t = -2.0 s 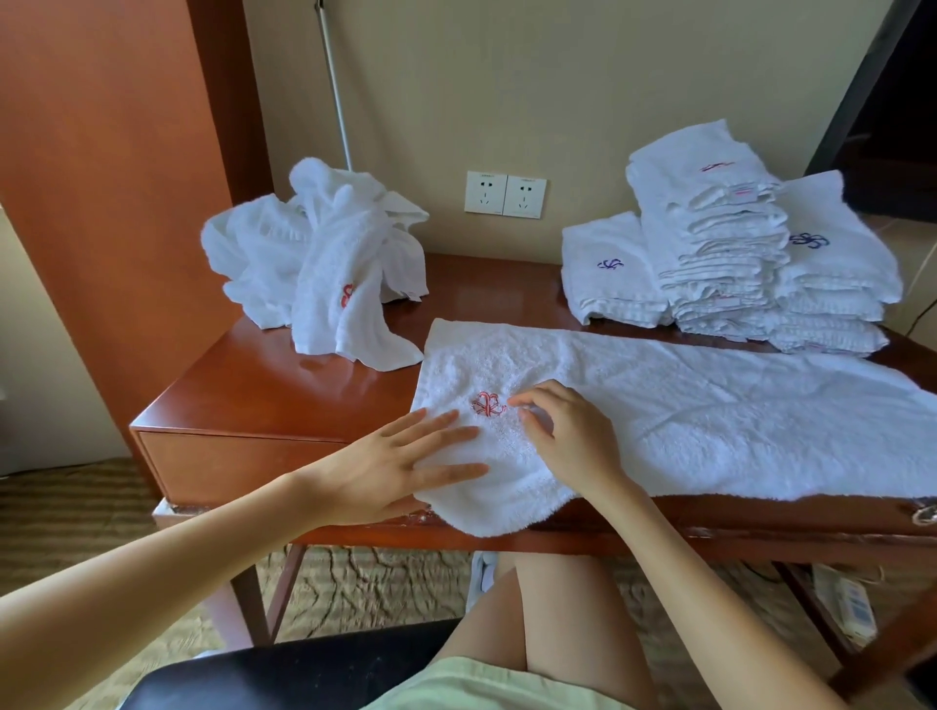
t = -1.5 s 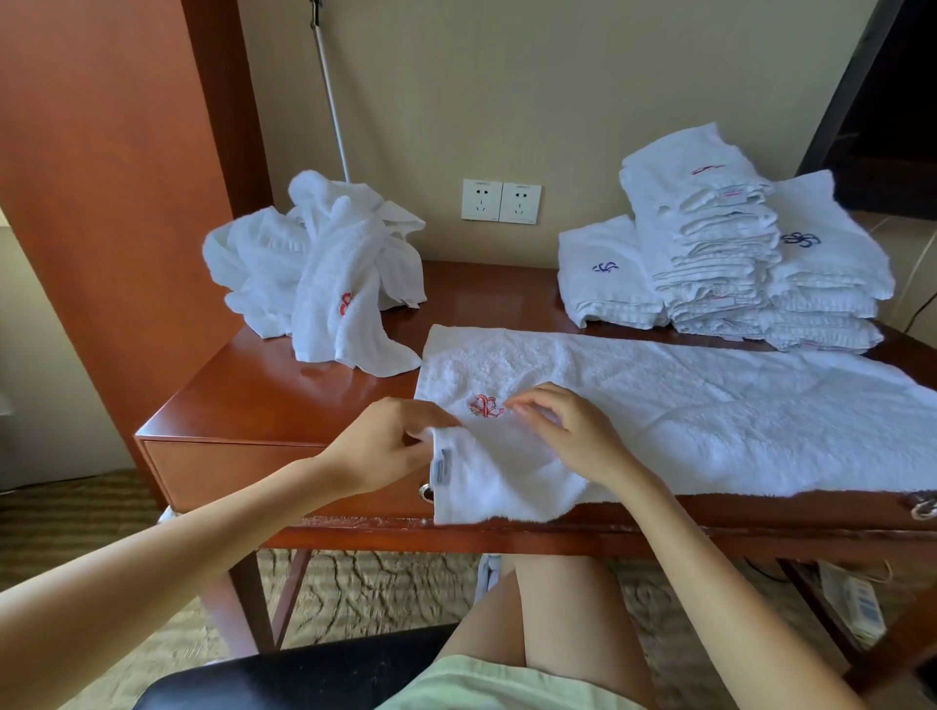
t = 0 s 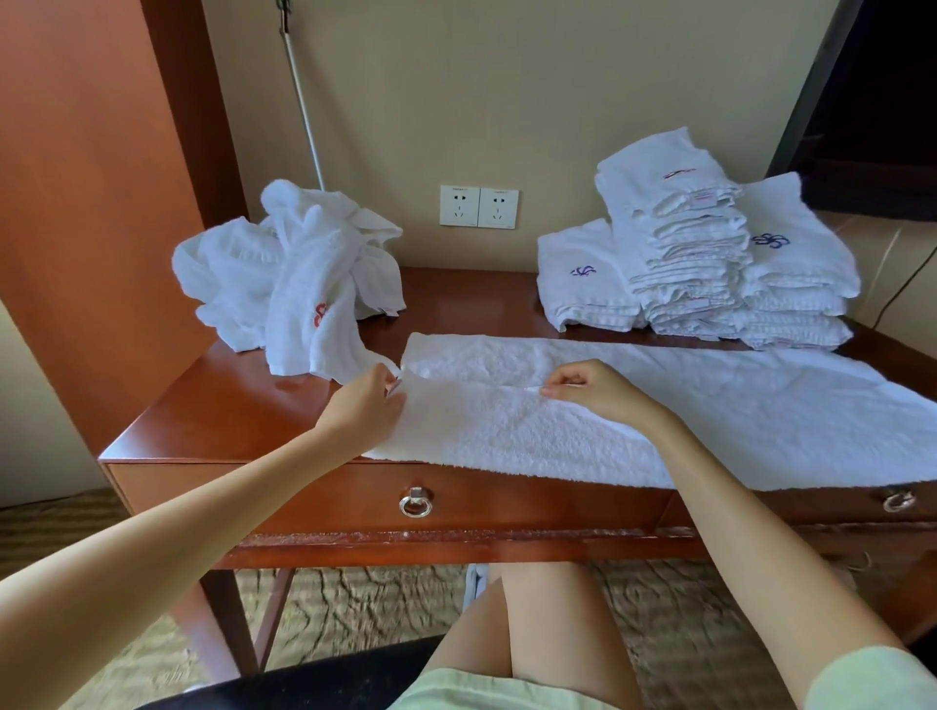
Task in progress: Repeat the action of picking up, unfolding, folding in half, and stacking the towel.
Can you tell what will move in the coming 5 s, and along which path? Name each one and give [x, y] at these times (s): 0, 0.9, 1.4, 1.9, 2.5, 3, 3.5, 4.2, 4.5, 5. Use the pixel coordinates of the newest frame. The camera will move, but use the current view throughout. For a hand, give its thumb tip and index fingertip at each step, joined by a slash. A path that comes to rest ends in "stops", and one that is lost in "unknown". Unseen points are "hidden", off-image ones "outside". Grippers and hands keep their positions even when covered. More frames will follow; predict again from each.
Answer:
white towel with red flower logo: [666, 410] [663, 425] [647, 418] [590, 401] [626, 410] [641, 409] [620, 418] [629, 416] [645, 408] [666, 437]
left hand: [399, 383]/[390, 377] [390, 385]/[407, 369] [597, 422]/[597, 403] [705, 398]/[704, 371] [755, 391]/[752, 385] [788, 401]/[806, 376] [790, 394]/[765, 382] [710, 365]/[684, 345] [715, 355]/[687, 338] [811, 403]/[830, 397]
right hand: [540, 394]/[541, 400] [626, 398]/[634, 402] [689, 371]/[704, 404] [792, 376]/[803, 390] outside outside [919, 402]/[927, 386] [879, 392]/[870, 388] [912, 374]/[901, 360] outside

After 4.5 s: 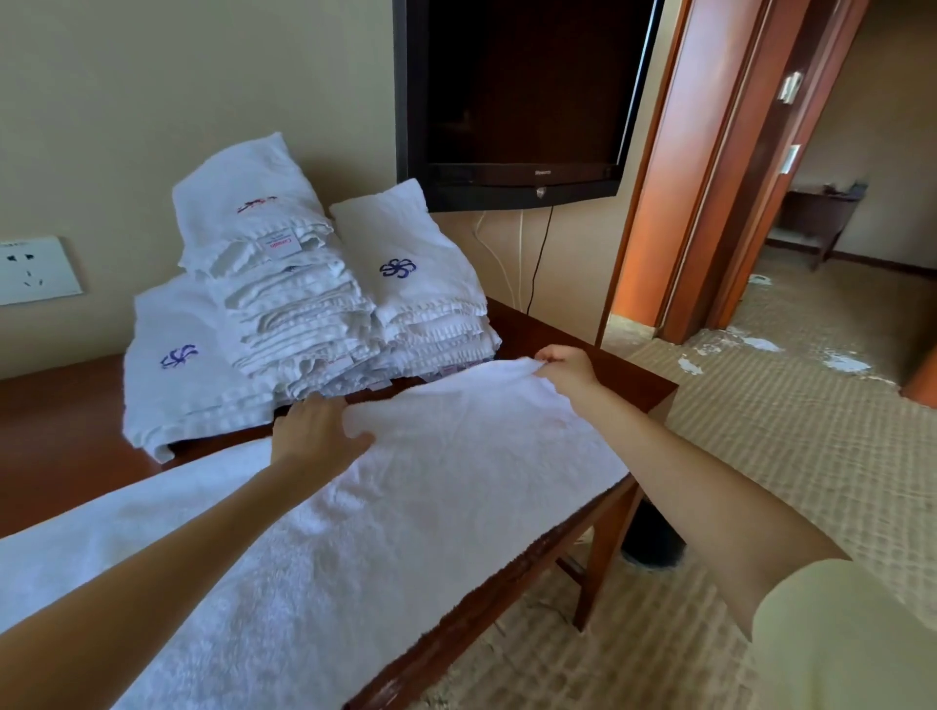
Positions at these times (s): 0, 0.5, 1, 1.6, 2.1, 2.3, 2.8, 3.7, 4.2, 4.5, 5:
white towel with red flower logo: [315, 527] [330, 584] [330, 562] [294, 626] [278, 643] [301, 638] [257, 679] outside [286, 691] outside [424, 499]
left hand: [374, 427]/[342, 411] [455, 496]/[470, 479] [489, 539]/[498, 515] [242, 644]/[219, 555] outside outside outside outside outside outside [362, 475]/[362, 372]
right hand: [546, 376]/[534, 370] [607, 399]/[597, 396] [604, 426]/[602, 400] [347, 534]/[344, 523] [210, 564]/[191, 540] outside/[12, 635] outside outside outside outside [503, 362]/[451, 355]

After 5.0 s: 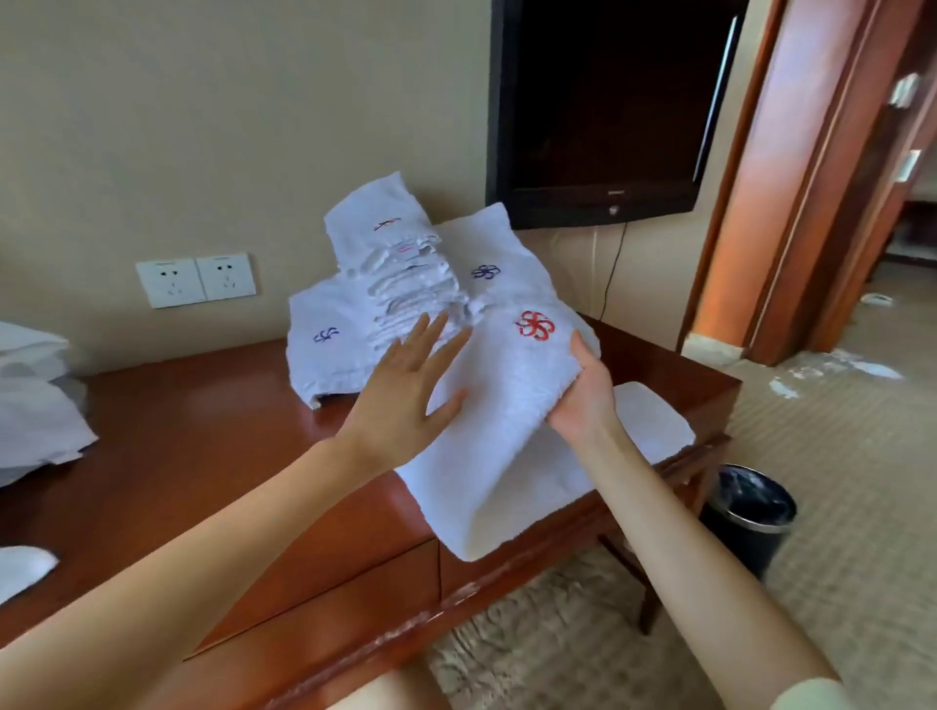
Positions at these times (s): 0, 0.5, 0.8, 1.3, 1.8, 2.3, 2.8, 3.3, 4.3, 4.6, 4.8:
white towel with red flower logo: [505, 432] [565, 446] [559, 452] [530, 459] [358, 432] [282, 323] [338, 321] [337, 325] [311, 315] [320, 316] [320, 316]
left hand: [468, 390]/[468, 328] [553, 517]/[545, 436] [503, 443]/[462, 411] [446, 431]/[450, 384] [215, 316]/[224, 314] [272, 367]/[308, 375] [313, 335]/[330, 344] [317, 332]/[302, 318] [273, 464]/[258, 427] [158, 509]/[145, 468] [7, 584]/[14, 539]
right hand: [568, 331]/[529, 326] [646, 383]/[642, 392] [588, 378]/[595, 346] [463, 431]/[443, 409] [277, 346]/[282, 344] [236, 217]/[264, 224] [302, 258]/[325, 248] [290, 297]/[302, 278] [296, 355]/[309, 331] [205, 449]/[202, 425] [64, 504]/[62, 482]

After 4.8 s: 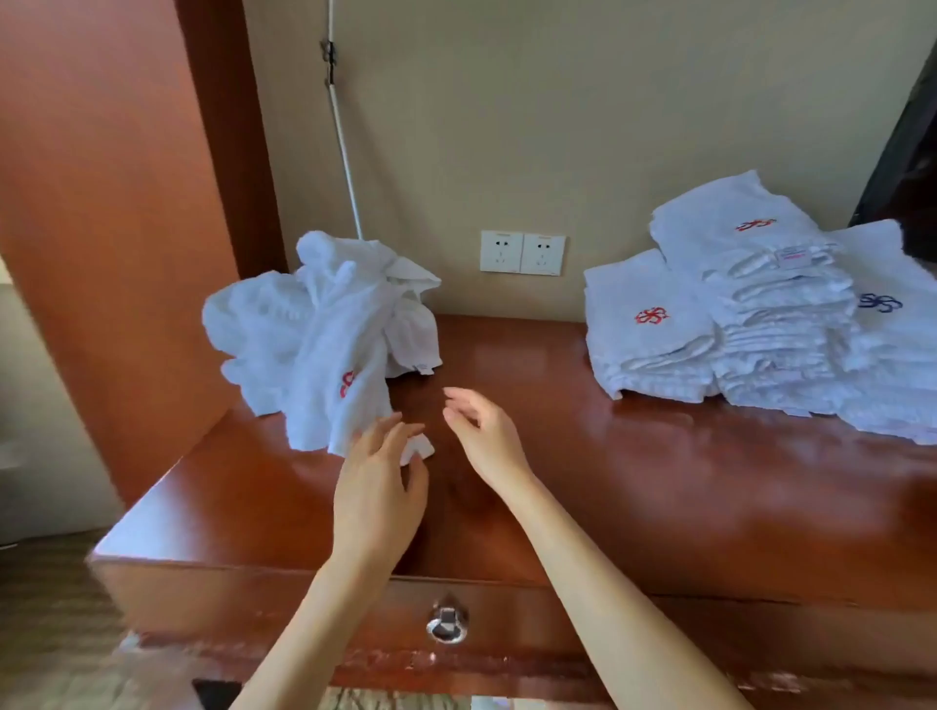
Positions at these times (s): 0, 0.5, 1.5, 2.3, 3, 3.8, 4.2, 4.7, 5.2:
white towel with red flower logo: [341, 356] [357, 355] [604, 383] [529, 457] [647, 440] [643, 431] [672, 358] [627, 400] [578, 488]
left hand: [416, 455]/[424, 423] [360, 478]/[382, 447] [460, 452]/[450, 415] [488, 418]/[456, 409] [502, 442]/[500, 407] [547, 417]/[539, 389] [540, 263]/[510, 273] [536, 248]/[510, 281] [490, 377]/[482, 382]
right hand: [446, 409]/[442, 391] [316, 400]/[363, 378] [594, 425]/[602, 376] [505, 406]/[508, 427] [795, 413]/[812, 441] [900, 501]/[888, 476] outside outside [927, 446]/[927, 446]

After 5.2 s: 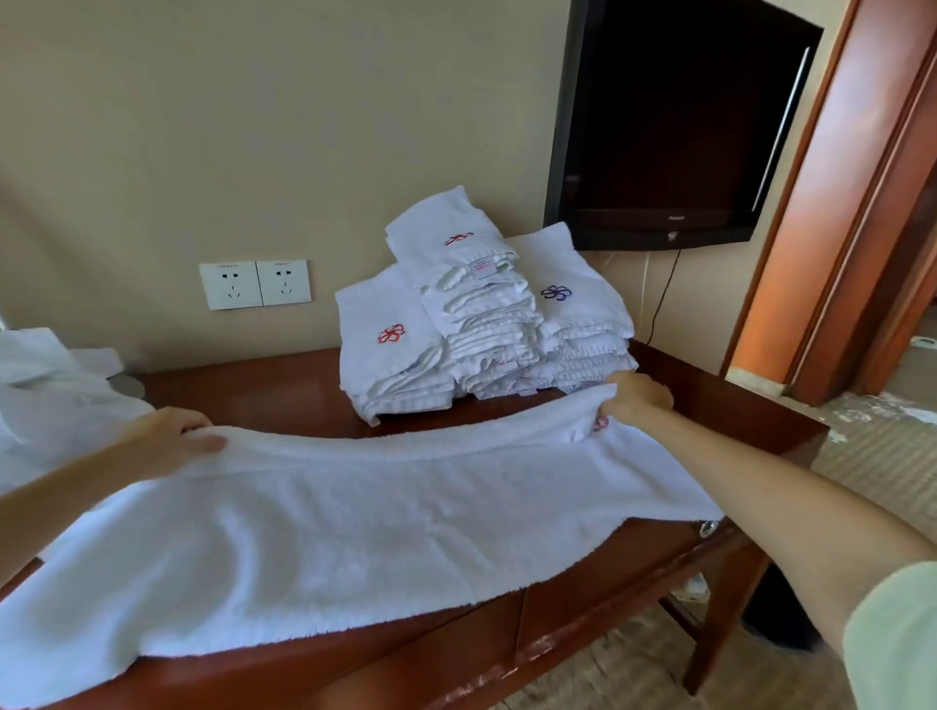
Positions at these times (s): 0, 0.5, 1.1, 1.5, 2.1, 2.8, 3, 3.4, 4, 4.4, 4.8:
white towel with red flower logo: [373, 520] [404, 521] [393, 503] [423, 488] [403, 485] [396, 497] [391, 497] [397, 481] [424, 495] [428, 493] [436, 490]
left hand: [219, 445]/[208, 455] [239, 447]/[233, 440] [435, 492]/[438, 465] [598, 602]/[611, 484] [454, 517]/[518, 449] [278, 590]/[352, 517] [343, 530]/[351, 516] [376, 513]/[325, 499] [173, 590]/[296, 480] [176, 555]/[198, 549] [195, 542]/[217, 515]
right hand: [602, 401]/[604, 400] [611, 418]/[634, 412] [671, 443]/[694, 461] [728, 457]/[719, 455] [737, 449]/[743, 448] [677, 429]/[674, 434] [673, 441]/[668, 445] [734, 430]/[728, 430] [505, 503]/[495, 472] [393, 550]/[360, 541] [363, 547]/[362, 541]

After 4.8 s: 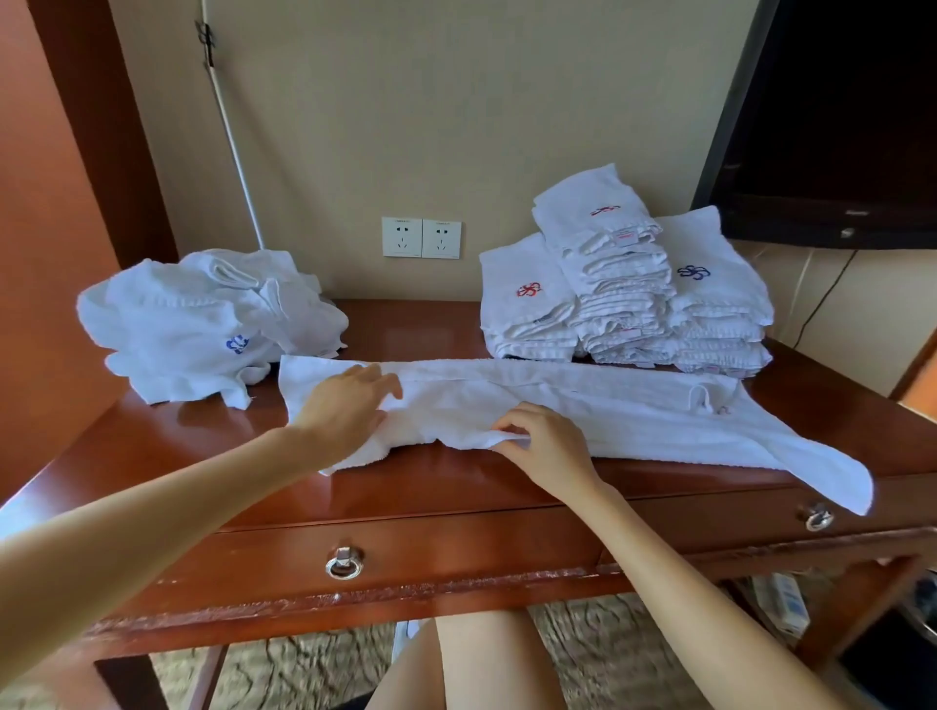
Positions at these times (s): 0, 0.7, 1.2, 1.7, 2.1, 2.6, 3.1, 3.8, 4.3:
white towel with red flower logo: [556, 410] [561, 425] [556, 432] [550, 465] [550, 470] [537, 483] [505, 477] [538, 447] [543, 448]
left hand: [383, 403]/[397, 391] [426, 410]/[442, 402] [313, 465]/[364, 451] [395, 446]/[367, 462] [391, 474]/[394, 420] [383, 433]/[384, 410] [373, 390]/[365, 372] [626, 423]/[616, 395] [647, 434]/[659, 425]
right hand: [493, 439]/[492, 436] [480, 406]/[543, 426] [496, 465]/[550, 456] [505, 416]/[501, 415] [506, 439]/[508, 408] [513, 427]/[516, 404] [550, 383]/[545, 379] [702, 431]/[693, 430] [734, 382]/[721, 400]

